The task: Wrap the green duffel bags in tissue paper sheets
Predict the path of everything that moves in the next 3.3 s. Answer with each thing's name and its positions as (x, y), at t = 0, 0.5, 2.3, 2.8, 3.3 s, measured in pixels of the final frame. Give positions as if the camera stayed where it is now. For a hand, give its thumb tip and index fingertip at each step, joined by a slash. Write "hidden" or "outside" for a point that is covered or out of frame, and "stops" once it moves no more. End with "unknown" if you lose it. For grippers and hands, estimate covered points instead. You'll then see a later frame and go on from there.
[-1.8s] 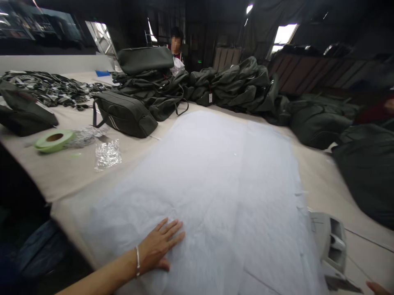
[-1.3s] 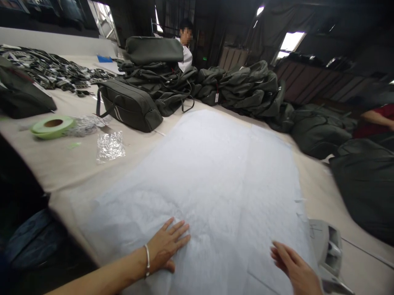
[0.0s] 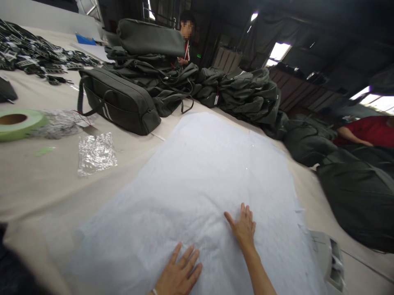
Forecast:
left hand: (191, 280)/(203, 268) (204, 239)/(211, 229) unknown
right hand: (231, 210)/(246, 206) (215, 187)/(221, 178) outside unknown

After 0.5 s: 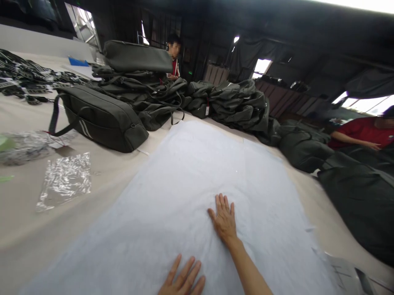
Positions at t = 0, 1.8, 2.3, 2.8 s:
right hand: (210, 209)/(217, 197) outside unknown

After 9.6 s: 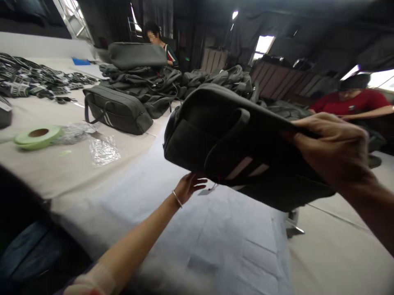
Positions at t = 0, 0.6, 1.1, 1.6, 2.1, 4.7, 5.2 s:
green duffel bag with white stripes: (243, 149) (227, 158) (205, 154) (199, 159) (203, 159) (196, 157) (196, 157)
left hand: (199, 173)/(201, 172) (161, 228)/(170, 212) (165, 235)/(172, 213) (149, 174)/(150, 161) (156, 160)/(159, 151) (154, 159)/(158, 155) (155, 162)/(157, 155)
right hand: (292, 124)/(287, 123) (234, 134)/(237, 133) (211, 138)/(213, 137) (204, 150)/(202, 138) (203, 150)/(207, 145) (221, 201)/(229, 196) unknown

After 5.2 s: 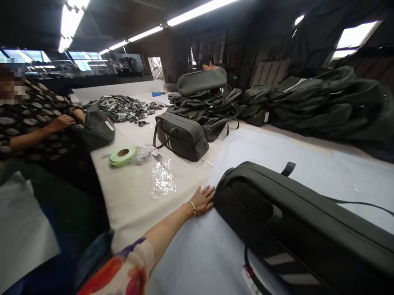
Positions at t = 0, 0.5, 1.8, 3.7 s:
green duffel bag with white stripes: (305, 234) (305, 234) (305, 234) outside
left hand: (215, 206)/(218, 195) (212, 204)/(216, 195) (306, 231)/(312, 202) unknown

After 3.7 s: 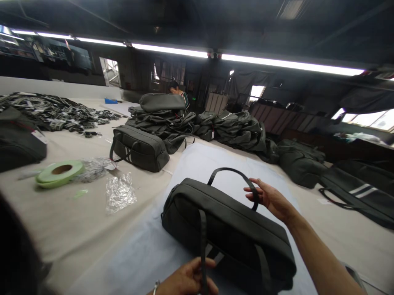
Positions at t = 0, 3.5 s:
green duffel bag with white stripes: (227, 234) (198, 221)

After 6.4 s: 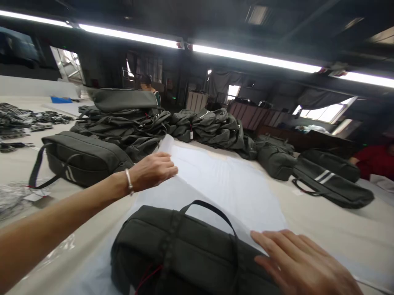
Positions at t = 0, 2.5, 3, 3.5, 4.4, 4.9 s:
green duffel bag with white stripes: (191, 254) (193, 281) outside outside stops
white tissue paper sheet: (191, 197) outside outside outside (161, 291) outside
left hand: (175, 171)/(170, 176) (129, 214)/(141, 221) (113, 228)/(129, 228) (94, 253)/(101, 246) (32, 252)/(63, 238) (34, 251)/(79, 227)
right hand: (268, 254)/(253, 241) outside unknown

